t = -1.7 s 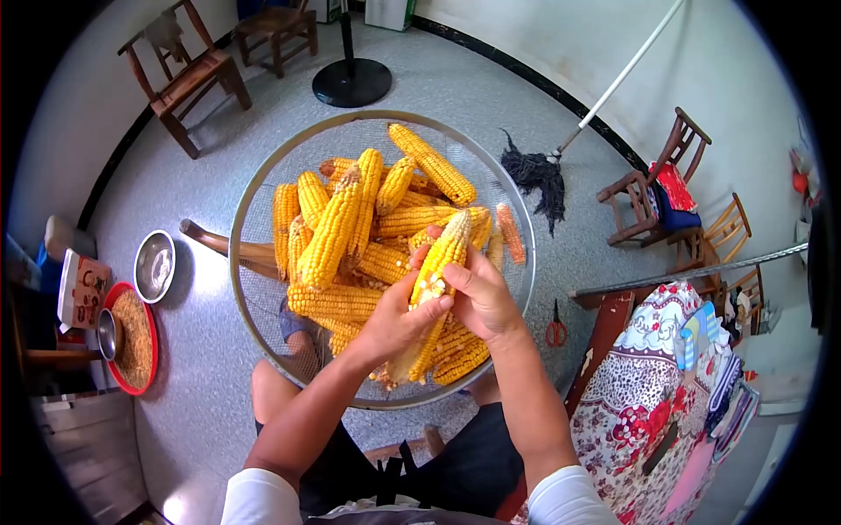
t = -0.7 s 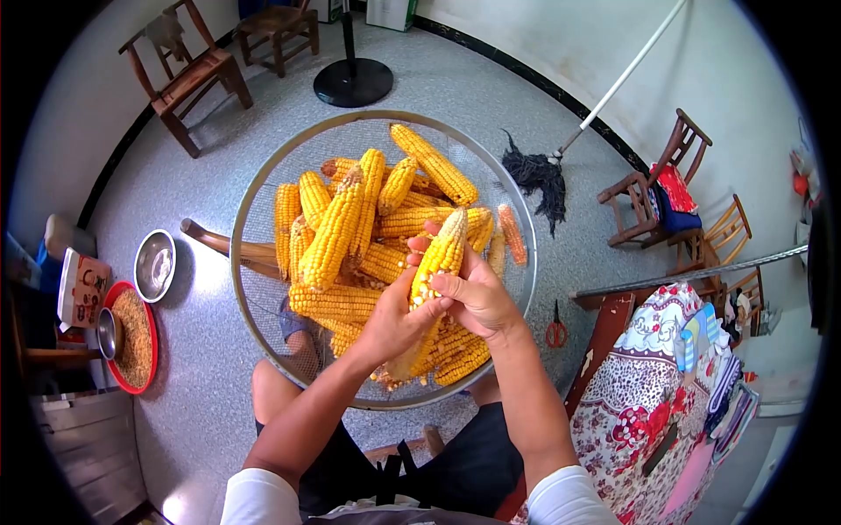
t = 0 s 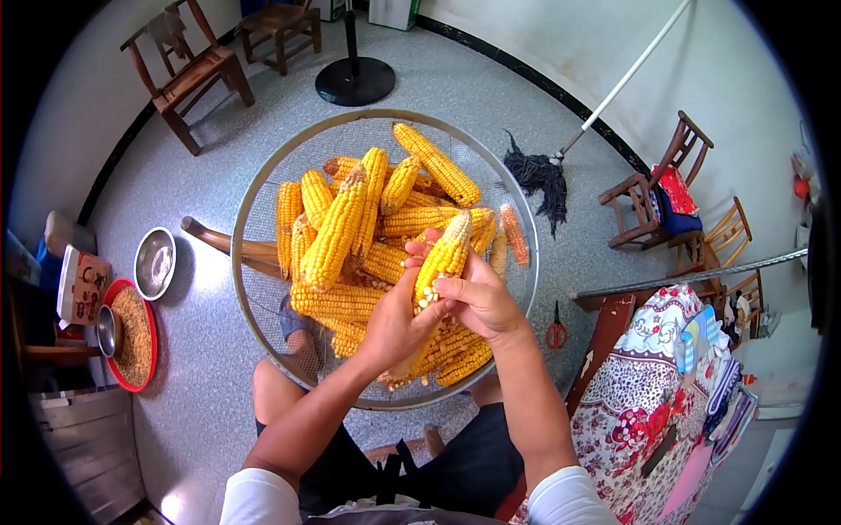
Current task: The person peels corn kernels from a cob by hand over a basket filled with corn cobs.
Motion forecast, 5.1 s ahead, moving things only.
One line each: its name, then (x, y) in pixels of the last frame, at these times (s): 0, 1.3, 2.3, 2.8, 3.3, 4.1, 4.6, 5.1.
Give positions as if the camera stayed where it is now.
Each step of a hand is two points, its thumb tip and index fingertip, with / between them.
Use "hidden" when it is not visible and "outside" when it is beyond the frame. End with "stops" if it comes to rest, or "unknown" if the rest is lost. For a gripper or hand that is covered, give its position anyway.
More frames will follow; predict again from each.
left hand: (452, 303)/(433, 268) (457, 305)/(442, 276) (453, 295)/(453, 282) (460, 305)/(451, 273) (448, 290)/(451, 285) (456, 294)/(453, 283) (462, 306)/(454, 278) (459, 307)/(441, 263)
right hand: (439, 280)/(429, 233) (443, 271)/(433, 236) (457, 268)/(439, 233) (444, 267)/(446, 245) (450, 266)/(440, 239) (440, 280)/(437, 240) (453, 276)/(450, 242) (451, 265)/(441, 238)

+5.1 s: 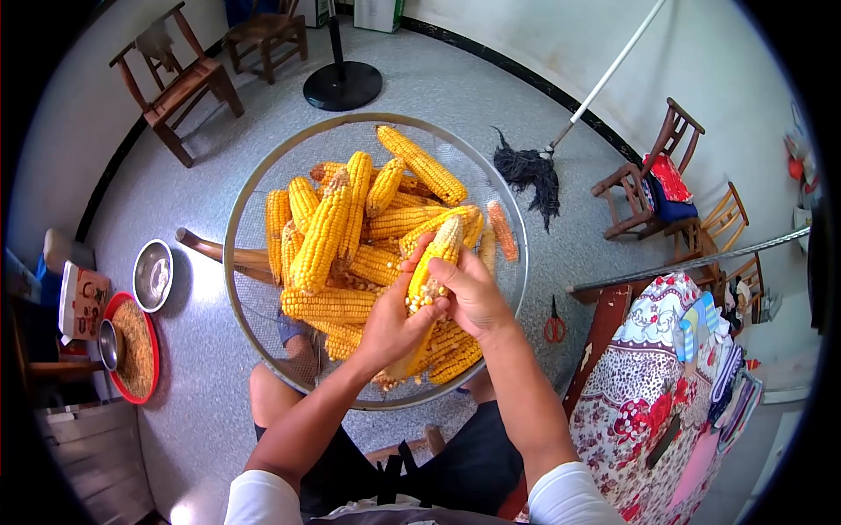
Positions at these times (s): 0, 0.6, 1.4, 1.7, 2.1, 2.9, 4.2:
left hand: (445, 305)/(426, 262) (442, 301)/(428, 270) (442, 299)/(434, 271) (437, 290)/(439, 281) (447, 301)/(444, 282) (449, 309)/(442, 289) (442, 307)/(438, 291)
right hand: (432, 264)/(423, 238) (434, 263)/(420, 234) (430, 275)/(423, 238) (443, 261)/(426, 233) (435, 261)/(432, 246) (430, 276)/(436, 245) (453, 262)/(430, 229)

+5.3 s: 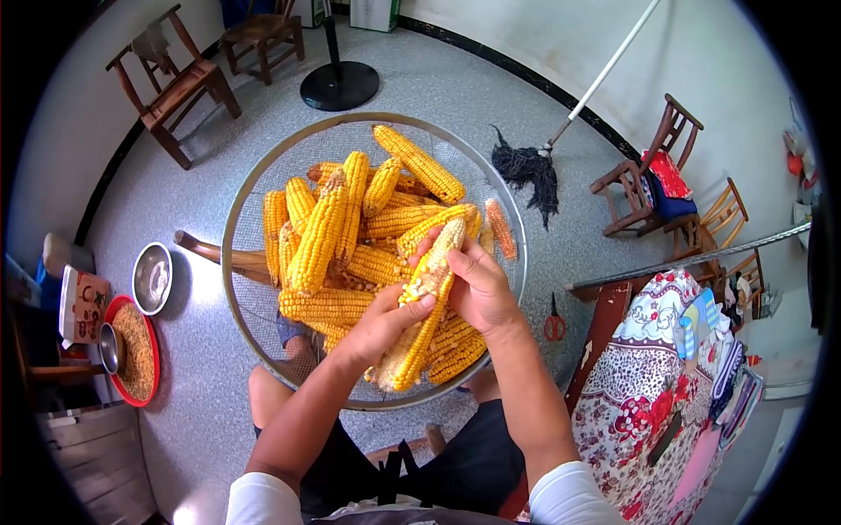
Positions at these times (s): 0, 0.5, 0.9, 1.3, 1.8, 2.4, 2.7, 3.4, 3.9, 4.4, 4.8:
partly shelled yellow corn cob: (422, 301) (426, 301) (421, 300) (435, 291) (424, 269) (429, 269) (433, 263) (380, 240) (402, 247) (431, 259) (434, 268)
left hand: (433, 296)/(441, 295) (440, 296)/(441, 290) (435, 291)/(438, 286) (398, 266)/(425, 276) (442, 305)/(426, 283) (438, 297)/(429, 276) (420, 285)/(437, 283) (350, 244)/(393, 249) (376, 251)/(410, 251) (431, 288)/(431, 281) (431, 294)/(422, 293)
right hand: (454, 252)/(433, 231) (471, 229)/(439, 222) (439, 259)/(431, 220) (467, 235)/(438, 224) (460, 224)/(442, 204) (449, 232)/(454, 202) (466, 222)/(451, 196) (392, 327)/(391, 300) (418, 251)/(427, 218) (472, 214)/(430, 205) (475, 219)/(430, 228)

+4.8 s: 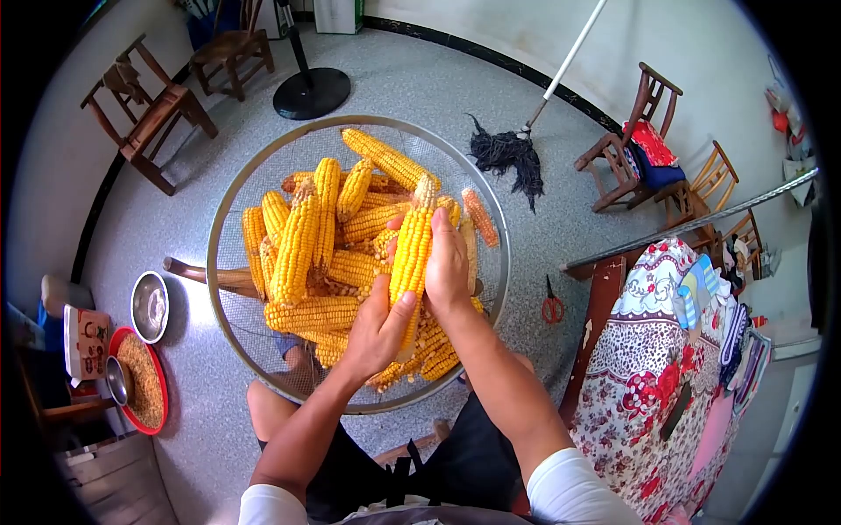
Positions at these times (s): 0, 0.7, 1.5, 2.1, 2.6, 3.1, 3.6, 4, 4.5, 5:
partly shelled yellow corn cob: (410, 265) (401, 267) (392, 266) (388, 266) (392, 263) (386, 259) (387, 257) (379, 259) stops
left hand: (410, 292)/(403, 291) (391, 281)/(405, 278) (388, 278)/(398, 269) (386, 279)/(394, 265) (381, 275)/(399, 270) (379, 279)/(396, 276) (377, 281)/(394, 277) (358, 272)/(382, 269) (369, 276)/(389, 280) (351, 268)/(380, 266)
right hand: (445, 211)/(401, 226) (438, 216)/(414, 200) (421, 222)/(392, 219) (402, 231)/(383, 220) (421, 227)/(395, 219) (394, 239)/(380, 224) (418, 235)/(393, 227) (407, 242)/(388, 224) (396, 252)/(383, 233) (402, 248)/(385, 231)

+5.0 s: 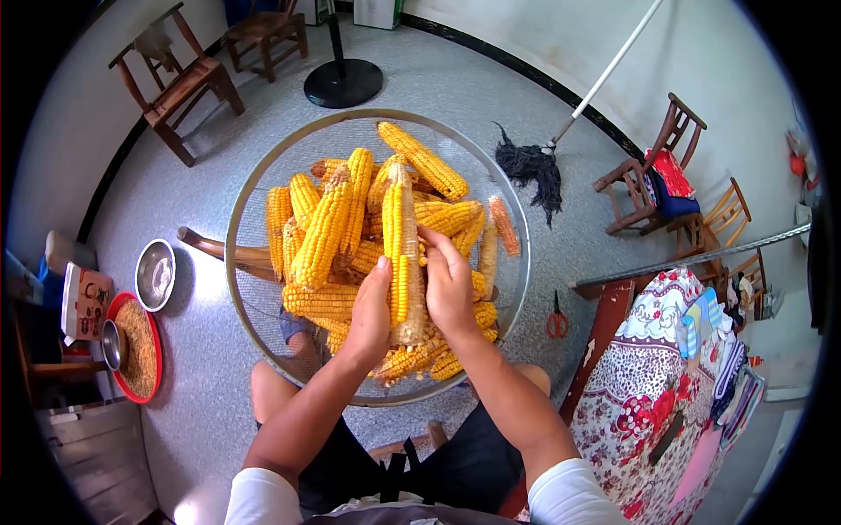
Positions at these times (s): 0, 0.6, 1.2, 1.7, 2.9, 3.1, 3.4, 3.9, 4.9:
partly shelled yellow corn cob: (402, 253) (400, 251) (393, 249) (392, 254) (386, 251) (387, 248) (389, 250) (385, 250) (448, 268)
left hand: (378, 260)/(406, 261) (392, 264)/(408, 269) (375, 257)/(402, 259) (371, 259)/(399, 262) (374, 254)/(402, 261) (376, 254)/(404, 260) (367, 248)/(396, 252) (368, 250)/(399, 258) (429, 288)/(440, 293)
right hand: (431, 245)/(415, 228) (421, 254)/(412, 232) (423, 248)/(407, 232) (425, 260)/(411, 240) (393, 286)/(404, 247) (398, 288)/(409, 246) (424, 273)/(410, 246) (401, 285)/(408, 240) (499, 210)/(461, 208)

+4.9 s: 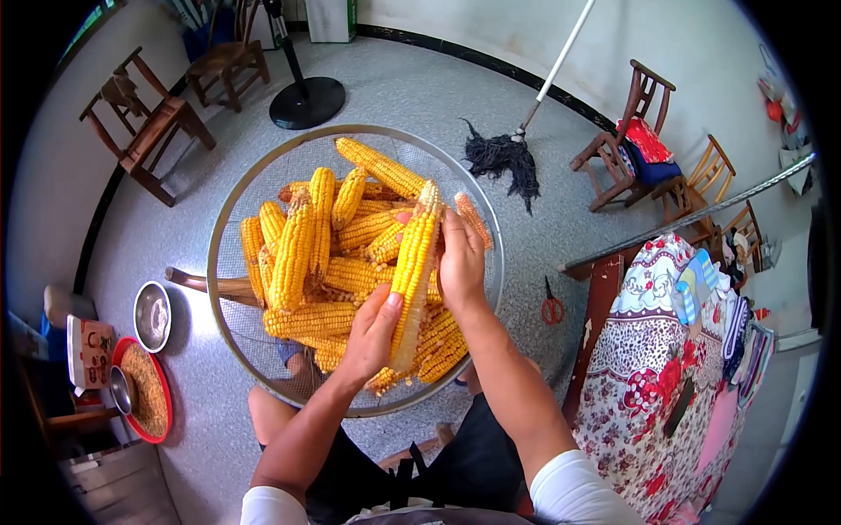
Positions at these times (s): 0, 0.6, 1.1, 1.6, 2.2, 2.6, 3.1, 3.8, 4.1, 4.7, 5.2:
partly shelled yellow corn cob: (413, 273) (408, 274) (404, 273) (401, 276) (389, 271) (389, 272) (383, 268) (383, 268) (376, 267) (365, 265) (364, 265)
left hand: (397, 295)/(411, 298) (403, 299)/(400, 301) (392, 293)/(404, 294) (391, 295)/(398, 293) (381, 287)/(395, 287) (377, 285)/(395, 288) (375, 283)/(391, 282) (370, 283)/(388, 284) (365, 282)/(383, 280) (347, 276)/(376, 272) (347, 274)/(378, 272)
right hand: (454, 208)/(417, 212) (442, 214)/(407, 220) (436, 220)/(406, 212) (435, 223)/(408, 212) (410, 229)/(383, 225) (416, 232)/(390, 224) (399, 240)/(385, 223) (412, 239)/(384, 239) (399, 242)/(376, 235) (386, 264)/(380, 253) (384, 265)/(381, 256)

